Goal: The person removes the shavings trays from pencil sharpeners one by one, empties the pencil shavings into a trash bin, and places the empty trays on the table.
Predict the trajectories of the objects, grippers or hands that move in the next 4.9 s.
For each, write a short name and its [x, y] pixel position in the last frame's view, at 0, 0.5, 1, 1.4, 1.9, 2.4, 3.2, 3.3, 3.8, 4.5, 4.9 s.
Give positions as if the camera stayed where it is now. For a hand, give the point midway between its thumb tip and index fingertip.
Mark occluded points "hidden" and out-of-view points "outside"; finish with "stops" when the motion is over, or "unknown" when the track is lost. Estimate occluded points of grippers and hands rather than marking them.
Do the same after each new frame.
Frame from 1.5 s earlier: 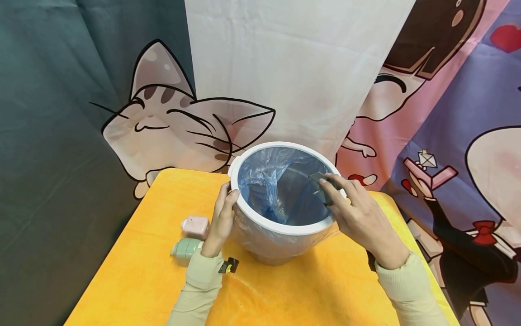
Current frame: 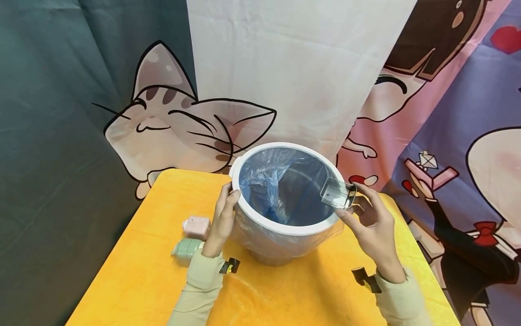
smoky gray transparent shavings tray: [338, 195] [340, 199] [343, 203] [348, 207] [357, 210] [363, 216] [363, 228] [361, 230] [354, 238] [344, 248] [339, 252]
right hand: [346, 200] [350, 204] [354, 207] [358, 210] [369, 215] [377, 221] [376, 233] [374, 234] [366, 242] [354, 251] [349, 255]

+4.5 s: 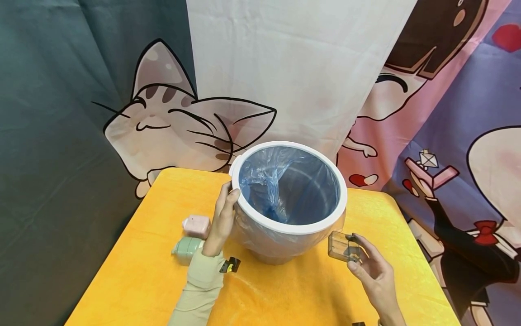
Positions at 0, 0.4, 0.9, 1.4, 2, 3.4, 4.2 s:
smoky gray transparent shavings tray: [344, 247] [339, 251] [332, 256] [326, 261] [320, 269] [286, 284] [266, 282]
right hand: [354, 250] [349, 254] [341, 260] [335, 264] [327, 271] [293, 288] [272, 285]

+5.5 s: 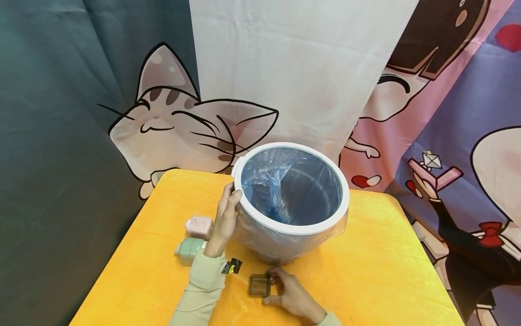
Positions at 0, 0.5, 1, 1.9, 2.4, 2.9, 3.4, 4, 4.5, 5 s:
left hand: [239, 187] [238, 187] [238, 187] [237, 189] [216, 199] [207, 218] [202, 221] [200, 222] [202, 221] [203, 217]
right hand: [265, 289] [264, 291] [265, 292] [262, 276] [254, 275] [248, 273] [239, 269] stops

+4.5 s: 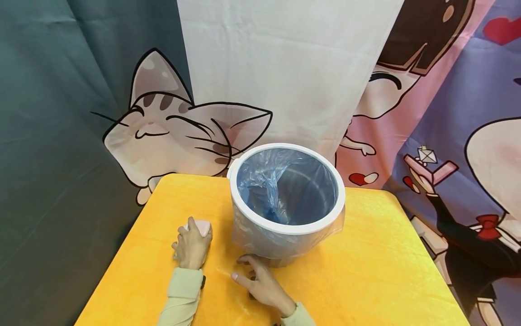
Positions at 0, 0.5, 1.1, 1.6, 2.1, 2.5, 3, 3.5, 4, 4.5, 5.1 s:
pink pencil sharpener: [199, 229] [200, 230] [199, 227] [202, 223] [209, 227] [216, 236] [219, 242] stops
pinkish-brown transparent shavings tray: hidden hidden [209, 236] [212, 233] [219, 241] [226, 251] [229, 258] stops
left hand: [199, 225] [201, 221] [202, 222] [204, 221] [212, 226] [220, 235] [222, 241] stops
right hand: [233, 269] [235, 269] [233, 268] [230, 261] [229, 256] stops

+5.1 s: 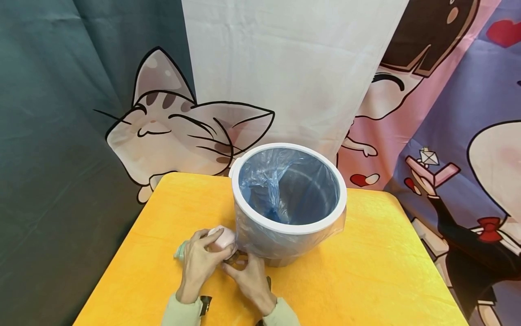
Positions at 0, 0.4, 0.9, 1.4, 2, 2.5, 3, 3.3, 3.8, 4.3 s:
pink pencil sharpener: [223, 239] [224, 239] [224, 239] [223, 237] [213, 227] [208, 220] [203, 222] stops
pinkish-brown transparent shavings tray: [233, 258] [235, 259] [238, 260] [239, 259] [241, 266] [245, 273] [250, 276] [252, 280] [255, 281] [257, 283]
left hand: [226, 240] [226, 239] [226, 238] [227, 237] [214, 228] [207, 218] [199, 221] [201, 225] stops
right hand: [226, 256] [227, 257] [229, 257] [233, 258] [245, 268] [250, 277] [255, 280] [258, 282] [262, 284] [263, 284]

